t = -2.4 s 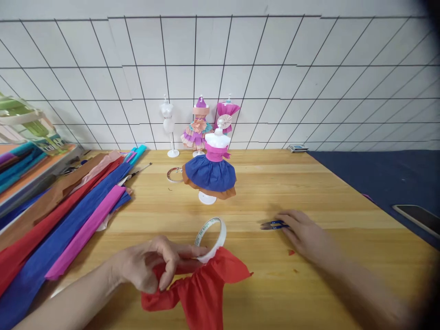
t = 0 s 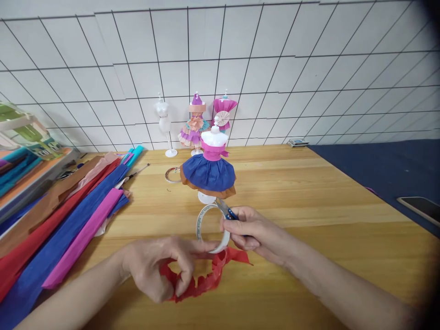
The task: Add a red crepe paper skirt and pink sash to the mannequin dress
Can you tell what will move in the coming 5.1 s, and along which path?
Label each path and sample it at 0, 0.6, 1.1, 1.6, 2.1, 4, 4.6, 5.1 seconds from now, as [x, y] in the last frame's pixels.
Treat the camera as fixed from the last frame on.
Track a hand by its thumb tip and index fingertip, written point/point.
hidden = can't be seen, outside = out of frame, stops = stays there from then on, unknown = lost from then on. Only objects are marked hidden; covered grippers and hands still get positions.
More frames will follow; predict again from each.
red crepe paper skirt: [205, 281] [198, 274] [200, 275] [206, 252] [217, 256] [208, 273] [208, 270] [210, 269]
white tape roll: [213, 228] [208, 223] [215, 218] [243, 203] [246, 203] [224, 216] stops
blue thread snips: [229, 213] [247, 226] [238, 209] [268, 197] [275, 197] [248, 238] stops
left hand: [168, 292]/[169, 298] [158, 277]/[160, 282] [163, 271]/[169, 275] [183, 244]/[174, 238] [200, 232]/[179, 237] [187, 273]/[177, 257] stops
right hand: [221, 222]/[230, 230] [249, 213]/[247, 240] [225, 225]/[228, 231] [251, 205]/[247, 212] [258, 209]/[250, 216] [243, 227]/[267, 248] [244, 232]/[270, 251] [245, 230]/[270, 250]

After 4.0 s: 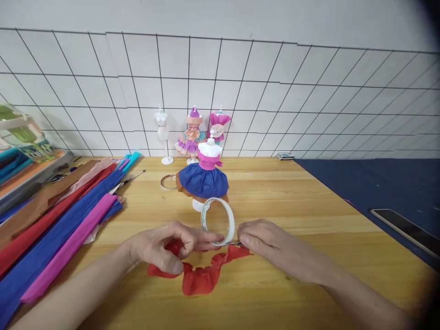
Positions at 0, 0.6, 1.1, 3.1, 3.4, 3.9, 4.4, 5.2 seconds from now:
red crepe paper skirt: [201, 278] [202, 275] [203, 274] [210, 277] [205, 282] [213, 279] [201, 269] [211, 265]
white tape roll: [218, 222] [217, 222] [216, 223] [212, 226] [214, 225] [217, 228] [211, 222] [234, 230]
blue thread snips: [240, 244] [242, 247] [241, 245] [237, 240] [243, 244] [238, 254] [250, 250] [262, 245]
left hand: [182, 277]/[172, 262] [181, 277]/[177, 261] [183, 278]/[175, 262] [187, 284]/[181, 263] [189, 283]/[182, 263] [188, 286]/[179, 269] [189, 274]/[178, 254] [201, 257]/[178, 239]
right hand: [235, 233]/[257, 254] [236, 237]/[260, 257] [237, 235]/[259, 256] [232, 239]/[252, 253] [238, 245]/[254, 255] [232, 251]/[243, 260] [241, 252]/[255, 265] [251, 243]/[268, 260]

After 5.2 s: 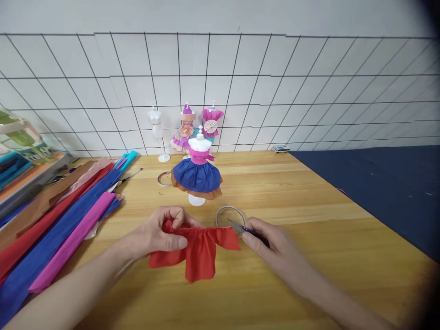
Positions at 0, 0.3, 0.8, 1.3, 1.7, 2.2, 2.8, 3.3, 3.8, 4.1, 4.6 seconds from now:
red crepe paper skirt: [199, 251] [195, 263] [187, 264] [196, 261] [192, 251] [188, 222] [198, 185] [198, 181] [193, 179] [192, 184] [185, 201]
blue thread snips: [247, 231] [235, 239] [261, 222] stops
left hand: [189, 243]/[170, 229] [181, 252]/[159, 237] [175, 249]/[153, 236] [179, 242]/[161, 230] [175, 234]/[160, 227] [175, 205]/[160, 206] [179, 165]/[170, 168] [180, 162]/[177, 160] [179, 160]/[174, 158] [178, 167]/[172, 163] [166, 182]/[160, 180]
right hand: [238, 231]/[255, 245] [228, 230]/[243, 247] [257, 219]/[260, 226] [219, 222]/[204, 220] [207, 218]/[211, 221] [213, 202]/[219, 210] [216, 163]/[219, 169] [209, 167]/[217, 169] [204, 166]/[216, 166] [206, 169]/[216, 169] [218, 194]/[217, 195]

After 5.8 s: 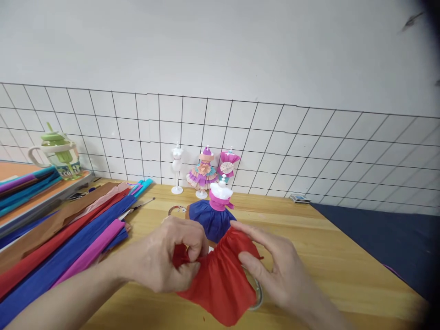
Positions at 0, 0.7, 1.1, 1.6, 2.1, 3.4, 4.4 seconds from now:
red crepe paper skirt: [221, 280] [201, 288] [180, 299] [183, 294] [185, 289] [196, 275] [192, 274]
mannequin with blue skirt: [215, 215] [215, 214] [213, 221] [211, 225] [211, 225] [213, 220] [212, 219]
pink crepe paper sash: [220, 204] [220, 204] [220, 204] [220, 204] [220, 204] [227, 211] [217, 207]
left hand: [186, 263]/[182, 264] [172, 273]/[169, 264] [163, 291]/[162, 271] unknown
right hand: [241, 251]/[230, 227] [225, 193]/[211, 181] [211, 199]/[205, 176] [202, 197]/[219, 197] [224, 209]/[234, 218] [225, 212]/[231, 217] [222, 195]/[223, 197]

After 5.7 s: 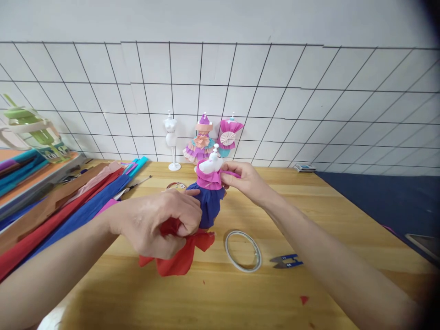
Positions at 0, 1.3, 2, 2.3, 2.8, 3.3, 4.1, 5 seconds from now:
red crepe paper skirt: [179, 257] [178, 260] [169, 267] [166, 263] [153, 285] [149, 281] [171, 200] [183, 201]
mannequin with blue skirt: [208, 192] [205, 195] [202, 195] [205, 194] [200, 197] [194, 193] stops
pink crepe paper sash: [227, 176] [188, 168] [234, 188] [230, 192] [222, 196] [200, 183] stops
left hand: [174, 240]/[170, 232] [176, 244]/[171, 236] [168, 246]/[164, 238] [163, 245]/[160, 237] [150, 257]/[139, 246] [146, 252]/[126, 234] [171, 172]/[161, 169] [185, 174]/[177, 169]
right hand: [219, 178]/[222, 180] [187, 157]/[183, 154] [260, 185]/[255, 196] [247, 198]/[248, 204] [230, 204]/[227, 204] [206, 248]/[209, 255] [196, 201]/[200, 211] [207, 195]/[214, 207]

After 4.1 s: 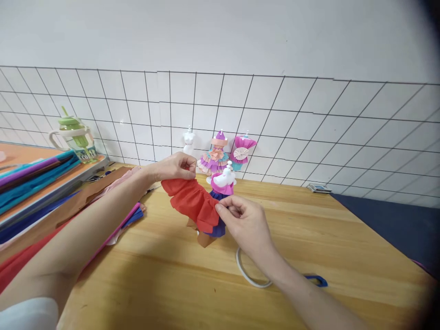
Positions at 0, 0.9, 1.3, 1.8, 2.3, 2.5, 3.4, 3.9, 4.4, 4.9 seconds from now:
red crepe paper skirt: [194, 204] [202, 206] [205, 205] [203, 211] [203, 210] [208, 213] [212, 222] [220, 217] [224, 212] [224, 217]
mannequin with blue skirt: [219, 200] [219, 200] [219, 200] [219, 200] [219, 197] [222, 198] [222, 194] [222, 194] [224, 191] [226, 193]
left hand: [194, 179]/[186, 176] [206, 182]/[199, 177] [207, 182]/[199, 177] [203, 185]/[195, 181] [202, 187]/[193, 182] [202, 193]/[194, 186] [205, 198]/[193, 193] [202, 193]/[196, 186] [204, 191]/[198, 183] [211, 194]/[200, 184]
right hand: [217, 206]/[219, 216] [225, 203]/[231, 214] [229, 200]/[235, 211] [231, 215]/[234, 228] [233, 214]/[238, 225] [238, 211]/[244, 222] [236, 210]/[250, 215] [234, 205]/[245, 212] [232, 199]/[245, 203] [236, 204]/[253, 209]

